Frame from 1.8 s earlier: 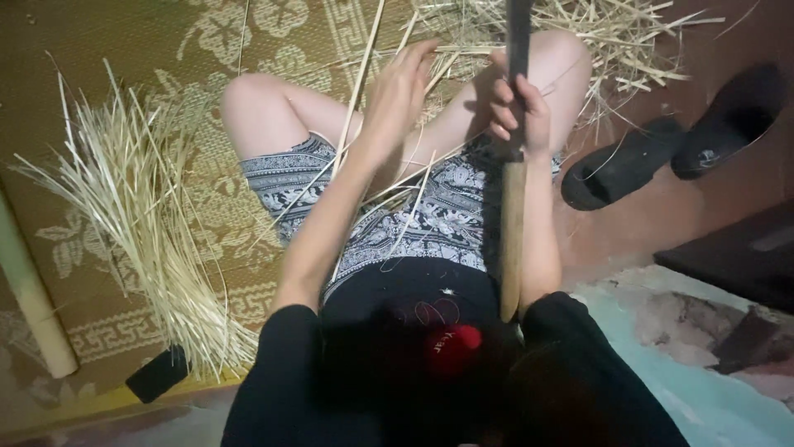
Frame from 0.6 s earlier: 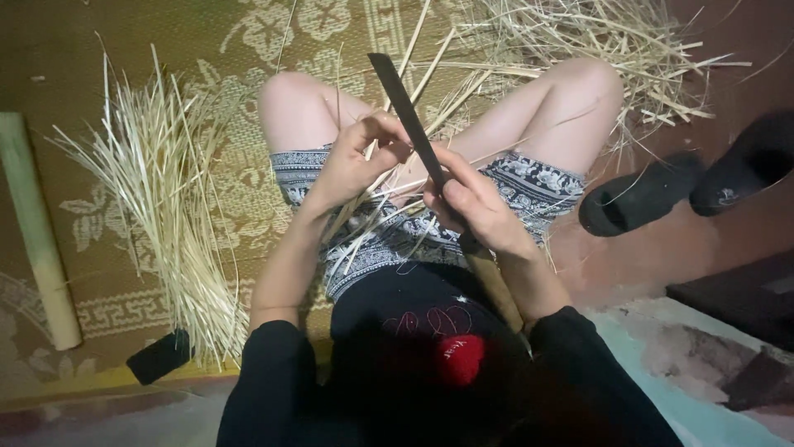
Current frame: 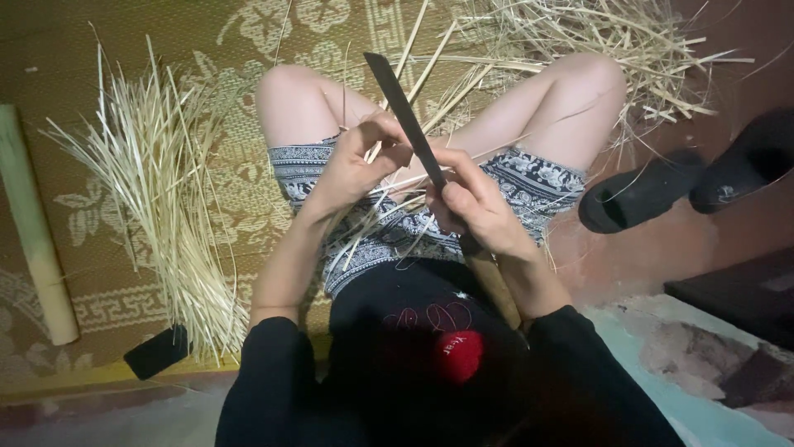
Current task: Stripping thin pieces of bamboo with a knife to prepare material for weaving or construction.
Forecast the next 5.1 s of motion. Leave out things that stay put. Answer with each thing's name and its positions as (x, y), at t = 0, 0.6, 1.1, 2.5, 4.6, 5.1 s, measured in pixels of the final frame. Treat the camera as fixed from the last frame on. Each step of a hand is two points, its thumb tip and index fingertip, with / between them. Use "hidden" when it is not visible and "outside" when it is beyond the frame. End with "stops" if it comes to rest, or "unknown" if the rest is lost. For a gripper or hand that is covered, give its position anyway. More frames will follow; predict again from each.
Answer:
long knife with wooden handle: (449, 209) (475, 236) (555, 315) (519, 178) (460, 360) (475, 366)
thin pale bamboo strip: (385, 168) (427, 247) (474, 369) (444, 286) (349, 279) (380, 278)
left hand: (406, 156)/(409, 148) (425, 239)/(439, 228) unknown
right hand: (448, 186)/(425, 155) (497, 201)/(449, 218) (558, 306)/(475, 309) (536, 139)/(505, 111) (502, 325)/(449, 341) (494, 347)/(445, 330)

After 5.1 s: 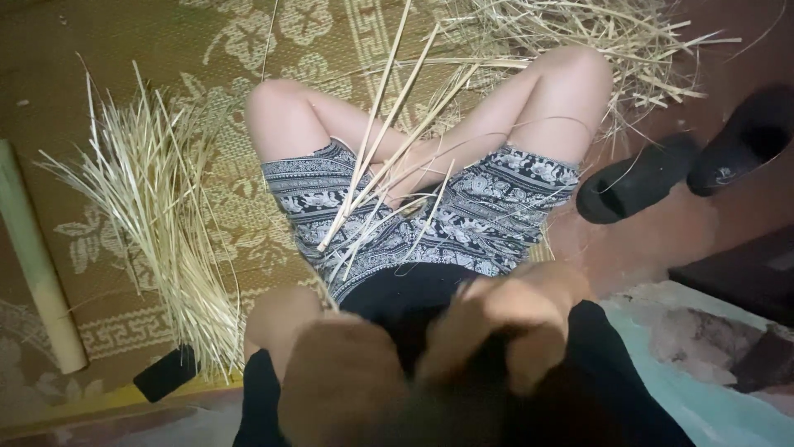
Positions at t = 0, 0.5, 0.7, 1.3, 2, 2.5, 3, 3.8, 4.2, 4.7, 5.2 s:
long knife with wooden handle: (465, 391) (417, 104) (411, 68) (443, 149) (430, 121) (411, 105) (495, 125) (447, 184) (418, 210) (451, 188) (536, 167)
thin pale bamboo strip: (370, 302) (409, 300) (394, 285) (392, 274) (368, 256) (364, 266) (178, 225) (336, 84) (403, 152) (382, 163) (156, 212)
left hand: (390, 403)/(409, 392) (394, 194)/(404, 184) (370, 144)/(371, 133) (347, 90)/(342, 85) (314, 71)/(317, 58) (276, 77)/(288, 64) (184, 264)/(192, 270) (310, 119)/(325, 131) (347, 175)/(356, 181) (292, 202)/(303, 208) (152, 184)/(134, 175)
right hand: (485, 370)/(433, 356) (388, 88)/(396, 38) (388, 53)/(395, 24) (446, 110)/(400, 94) (411, 52)/(399, 69) (387, 42)/(379, 57) (491, 41)/(453, 49) (435, 136)/(404, 145) (389, 168)/(378, 157) (432, 136)/(427, 127) (543, 92)/(532, 83)

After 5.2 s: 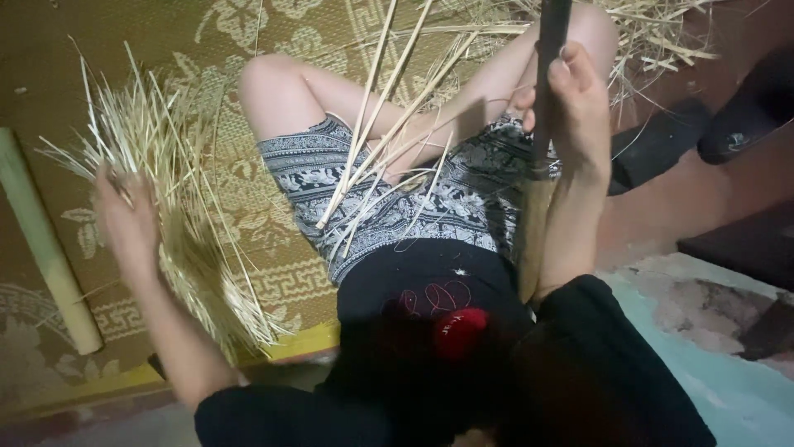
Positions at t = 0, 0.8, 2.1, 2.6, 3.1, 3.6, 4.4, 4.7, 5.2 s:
long knife with wooden handle: (542, 149) (550, 139) (466, 171) (442, 189) (433, 190) (449, 176) (440, 165) (477, 141) (562, 123)
long flat bamboo strip: (403, 118) (423, 90) (374, 151) (360, 157) (352, 157) (368, 139) (406, 137) (296, 122) (299, 188)
left hand: (149, 177)/(131, 169) (405, 96)/(410, 91) (393, 111)/(407, 96) (392, 140)/(396, 128) (385, 146)/(388, 134) (390, 129)/(401, 120) (400, 145)/(390, 128) (190, 149)/(147, 121) unknown
right hand: (549, 67)/(538, 57) (551, 85)/(584, 41) (469, 151)/(438, 105) (444, 182)/(413, 135) (432, 184)/(401, 135) (448, 153)/(400, 105) (418, 158)/(392, 112) (453, 120)/(438, 84) (559, 67)/(571, 26)

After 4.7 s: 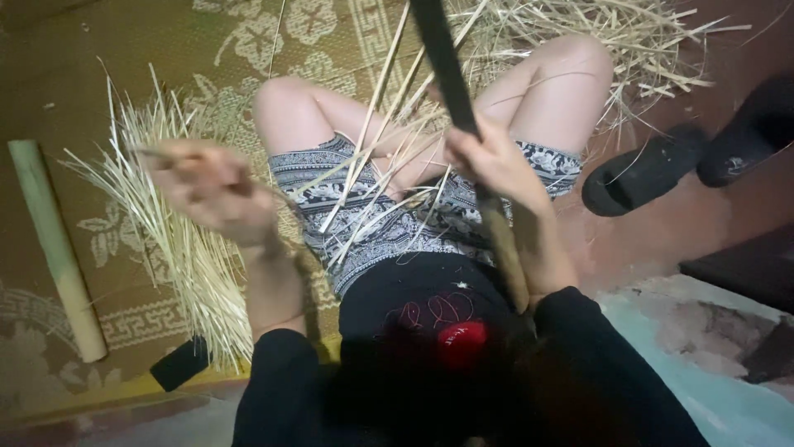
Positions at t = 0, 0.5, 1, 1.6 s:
long knife with wooden handle: (475, 155) (558, 138) (535, 160) (524, 157)
long flat bamboo strip: (298, 130) (306, 198) (204, 149) (338, 140)
right hand: (452, 135)/(438, 102) (553, 86)/(563, 49) (521, 139)/(504, 125) (516, 100)/(485, 86)

